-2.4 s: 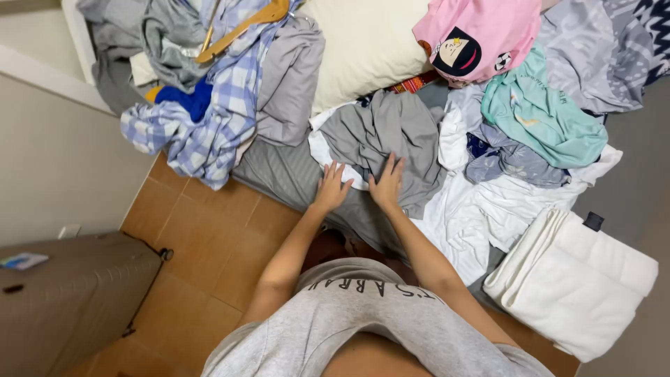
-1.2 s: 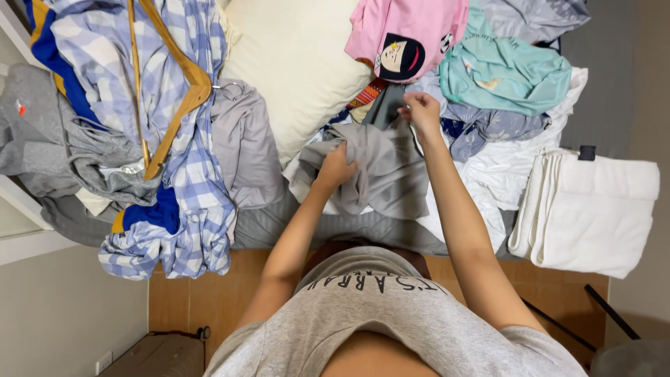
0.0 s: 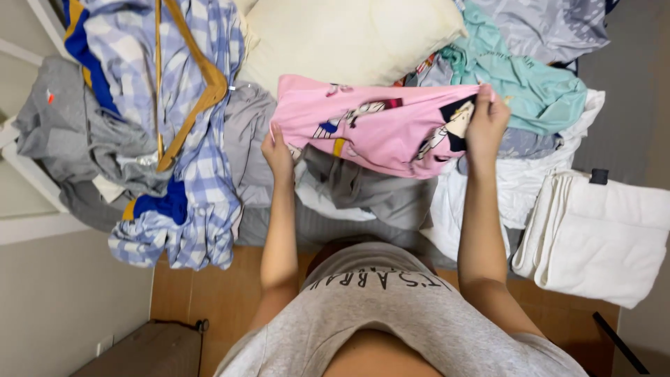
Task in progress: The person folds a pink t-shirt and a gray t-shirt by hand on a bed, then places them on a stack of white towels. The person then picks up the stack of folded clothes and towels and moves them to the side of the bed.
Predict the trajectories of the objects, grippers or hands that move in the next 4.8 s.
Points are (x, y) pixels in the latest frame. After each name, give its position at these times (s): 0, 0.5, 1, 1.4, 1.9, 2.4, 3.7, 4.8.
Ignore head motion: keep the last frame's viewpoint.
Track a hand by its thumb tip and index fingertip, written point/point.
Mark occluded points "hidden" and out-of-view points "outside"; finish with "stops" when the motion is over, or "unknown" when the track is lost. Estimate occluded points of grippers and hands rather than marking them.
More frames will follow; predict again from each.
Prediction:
pink cartoon-print t-shirt: (379, 124) (409, 197) (450, 258) (471, 268) (473, 273) (481, 252) (487, 266) (476, 288)
left hand: (275, 125)/(286, 137) (381, 175)/(372, 152) (424, 222)/(425, 209) (435, 221)/(442, 216) (433, 262)/(438, 245) (356, 219)/(363, 206) (396, 225)/(399, 218) (452, 253)/(452, 241)
right hand: (486, 86)/(474, 106) (404, 214)/(428, 176) (491, 213)/(475, 205) (513, 222)/(498, 199) (516, 230)/(514, 215) (572, 215)/(569, 210) (570, 226)/(603, 200) (503, 251)/(510, 227)

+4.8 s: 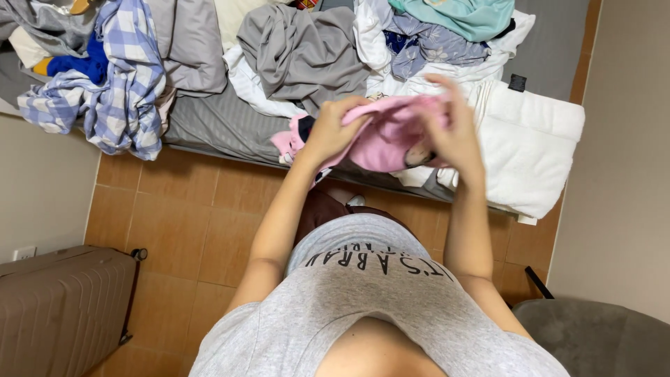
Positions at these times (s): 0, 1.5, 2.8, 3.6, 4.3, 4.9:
pink cartoon-print t-shirt: (385, 133) (398, 131) (376, 115) (382, 146) (364, 117) (374, 111)
left hand: (372, 115)/(374, 106) (350, 105)/(336, 107) (319, 82)/(309, 81) (362, 124)/(374, 97) (299, 84)/(306, 72) (305, 76)/(311, 70)
right hand: (417, 106)/(427, 80) (444, 104)/(441, 101) (445, 103)/(459, 106) (395, 127)/(410, 100) (438, 97)/(441, 98) (442, 101)/(456, 86)

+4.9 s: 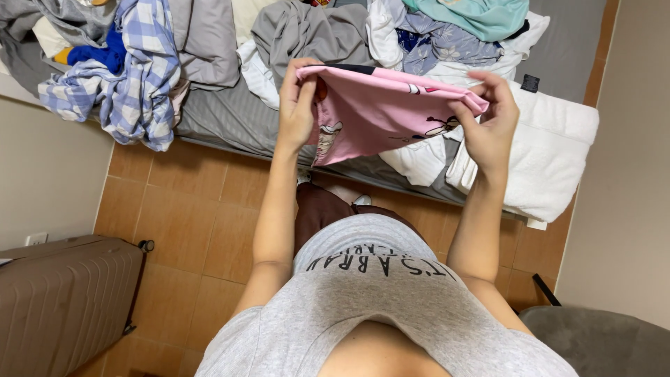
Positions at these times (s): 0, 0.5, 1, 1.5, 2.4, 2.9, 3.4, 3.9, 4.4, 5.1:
pink cartoon-print t-shirt: (382, 110) (369, 124) (409, 13) (386, 93) (382, 73) (377, 93) (473, 102) (565, 136) (594, 138) (587, 147)
left hand: (314, 75)/(320, 68) (308, 84)/(312, 84) outside (331, 127)/(332, 126) (330, 69)/(324, 73) (339, 97)/(334, 104) (410, 93)/(408, 95) (499, 122)/(491, 131) (541, 130)/(542, 104) (520, 159)/(527, 134)
right hand: (452, 102)/(466, 87) (440, 102)/(442, 106) (510, 49)/(499, 55) (428, 152)/(422, 153) (422, 98)/(422, 109) (394, 113)/(403, 117) (484, 129)/(483, 133) (569, 157)/(568, 166) (579, 151)/(614, 152) (536, 145)/(561, 136)

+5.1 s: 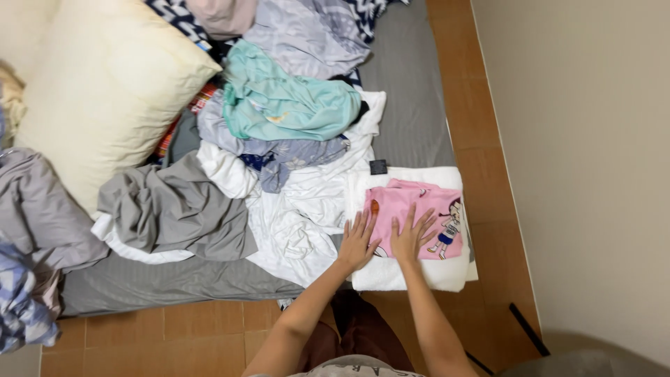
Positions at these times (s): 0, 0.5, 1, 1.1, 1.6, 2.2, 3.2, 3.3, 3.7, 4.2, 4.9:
pink cartoon-print t-shirt: (414, 220) (428, 208) stops
plain gray t-shirt: (173, 209) (173, 209) (173, 209) (173, 209) (192, 202) (152, 210) (175, 241) (202, 243) (203, 207) (158, 185) (181, 195)
left hand: (380, 240)/(376, 214) (239, 235)/(213, 221) (164, 212)/(132, 199) (170, 207)/(133, 200) (195, 211)/(191, 214) (174, 207)/(161, 175) (200, 246)/(201, 230) (189, 239)/(179, 219) (200, 236)/(201, 214) (103, 188)/(100, 169) (123, 206)/(130, 209)
right hand: (393, 218)/(413, 202) (249, 227)/(254, 199) (191, 201)/(194, 172) (197, 204)/(201, 173) (216, 192)/(201, 161) (155, 186)/(158, 181) (227, 230)/(208, 205) (238, 211)/(226, 201) (178, 194)/(168, 184) (203, 184)/(202, 149) (242, 131)/(237, 127)

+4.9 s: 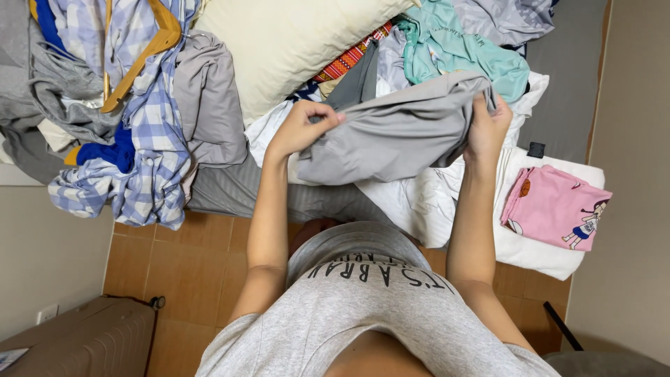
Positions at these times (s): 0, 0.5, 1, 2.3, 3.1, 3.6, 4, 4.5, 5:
plain gray t-shirt: (396, 131) (378, 125) (360, 140) (361, 104) (364, 137) (370, 118) (376, 132) (365, 143) (371, 124)
left hand: (343, 126)/(338, 129) (323, 73)/(335, 86) (353, 62)/(352, 74) (259, 90)/(252, 71) (352, 115)/(352, 92) (323, 92)/(322, 83) (371, 111)/(349, 73) (371, 110)/(373, 101) (312, 84)/(311, 68)
right hand: (479, 89)/(472, 83) (468, 88)/(465, 71) (392, 103)/(392, 103) (461, 64)/(463, 69) (373, 118)/(365, 101) (429, 94)/(419, 78) (397, 95)/(394, 88) (390, 176)/(375, 145) (437, 117)/(435, 106)

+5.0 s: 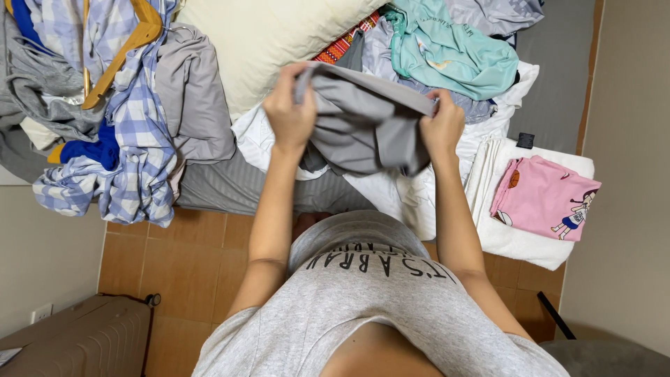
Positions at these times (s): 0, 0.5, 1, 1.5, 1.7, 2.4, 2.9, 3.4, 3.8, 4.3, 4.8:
plain gray t-shirt: (366, 120) (357, 126) (370, 156) (365, 132) (374, 130) (390, 138) (388, 138) (383, 134) (391, 139) (382, 141) (386, 157)
left hand: (305, 80)/(303, 65) (265, 111)/(263, 99) (383, 134)/(372, 100) (344, 104)/(343, 89) (358, 111)/(358, 97) (361, 113)/(360, 108) (344, 129)/(344, 104) (256, 113)/(262, 105) (279, 111)/(275, 102) (282, 129)/(284, 111) (366, 152)/(374, 145)
right hand: (432, 111)/(430, 100) (452, 98)/(456, 101) (389, 114)/(393, 104) (406, 120)/(411, 116) (419, 97)/(419, 97) (471, 91)/(465, 88) (452, 107)/(444, 106) (541, 105)/(523, 95) (541, 114)/(539, 103) (491, 136)/(510, 120) (376, 162)/(377, 141)

